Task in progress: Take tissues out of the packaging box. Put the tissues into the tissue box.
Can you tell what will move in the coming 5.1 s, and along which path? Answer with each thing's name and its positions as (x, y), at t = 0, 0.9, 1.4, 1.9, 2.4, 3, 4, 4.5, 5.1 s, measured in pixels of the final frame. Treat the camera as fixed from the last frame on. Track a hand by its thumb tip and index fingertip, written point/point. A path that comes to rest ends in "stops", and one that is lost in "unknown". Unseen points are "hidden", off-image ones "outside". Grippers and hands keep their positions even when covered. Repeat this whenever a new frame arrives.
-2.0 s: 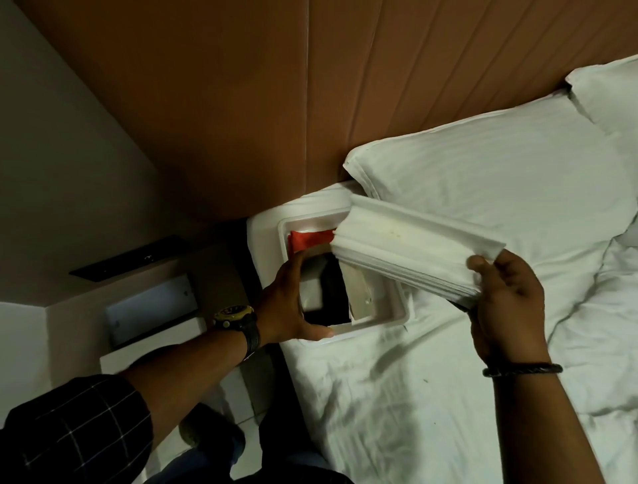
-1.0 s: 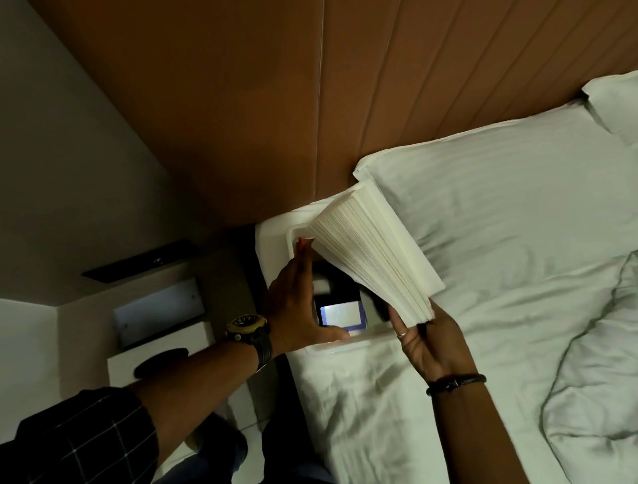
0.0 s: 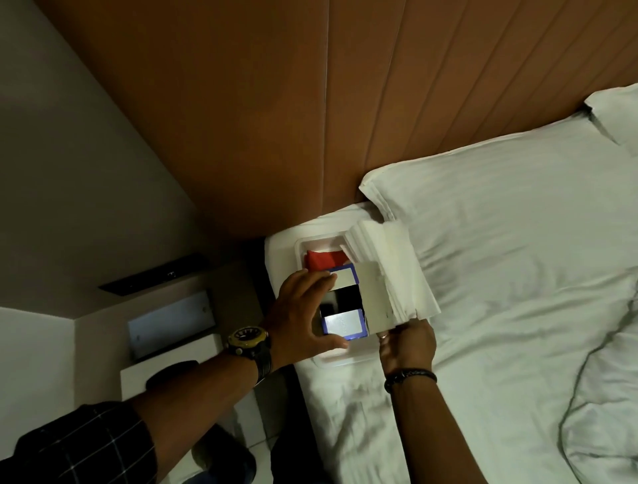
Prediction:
stack of white tissues: (397, 269) (393, 250) (430, 233) (446, 243) (414, 235) (226, 245) (121, 329) (135, 322) (142, 325)
blue cardboard tissue packaging box: (341, 301) (353, 293) (399, 301) (412, 310) (403, 305) (352, 297) hidden hidden hidden
left hand: (347, 340)/(332, 276) (346, 344)/(359, 275) (392, 343)/(406, 276) (410, 343)/(417, 292) (398, 334)/(394, 288) (192, 251)/(230, 258) (125, 337)/(129, 331) (126, 325)/(130, 325) (141, 336)/(131, 323)
right hand: (406, 323)/(402, 317) (412, 285)/(412, 279) (458, 271)/(465, 267) (471, 284)/(472, 280) (445, 275)/(445, 271) (290, 264)/(286, 251) (189, 323)/(174, 315) (188, 308)/(179, 309) (190, 313)/(198, 297)

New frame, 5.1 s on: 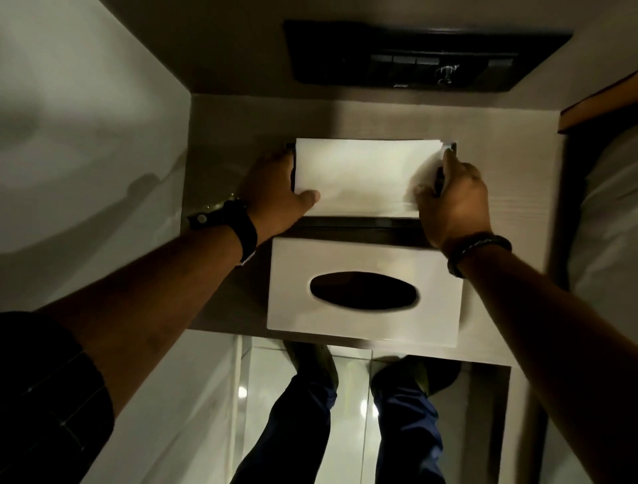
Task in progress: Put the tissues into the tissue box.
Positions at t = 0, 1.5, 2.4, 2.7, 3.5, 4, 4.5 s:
white tissue box cover with oval slot: (365, 291) (365, 291) (384, 184) (376, 171) (371, 183) (381, 184) (387, 191)
left hand: (320, 189)/(302, 152) (326, 217)/(268, 156) (323, 183)/(283, 175) (326, 156)/(289, 159) (320, 175)/(280, 160) (349, 242)/(302, 143) (352, 244)/(310, 135)
right hand: (423, 185)/(441, 157) (475, 235)/(487, 224) (444, 185)/(481, 189) (432, 160)/(456, 180) (420, 176)/(466, 186) (422, 190)/(488, 174) (353, 196)/(355, 174)

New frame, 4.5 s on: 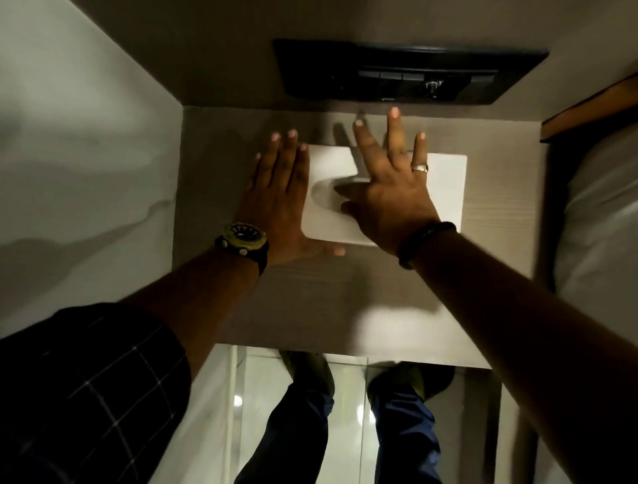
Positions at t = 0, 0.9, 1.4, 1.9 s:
stack of white tissues: (327, 195) (325, 195) (336, 187) (341, 194)
right hand: (343, 205)/(344, 183) (323, 196)/(346, 197) (358, 177)/(357, 164) (374, 190)/(371, 171)

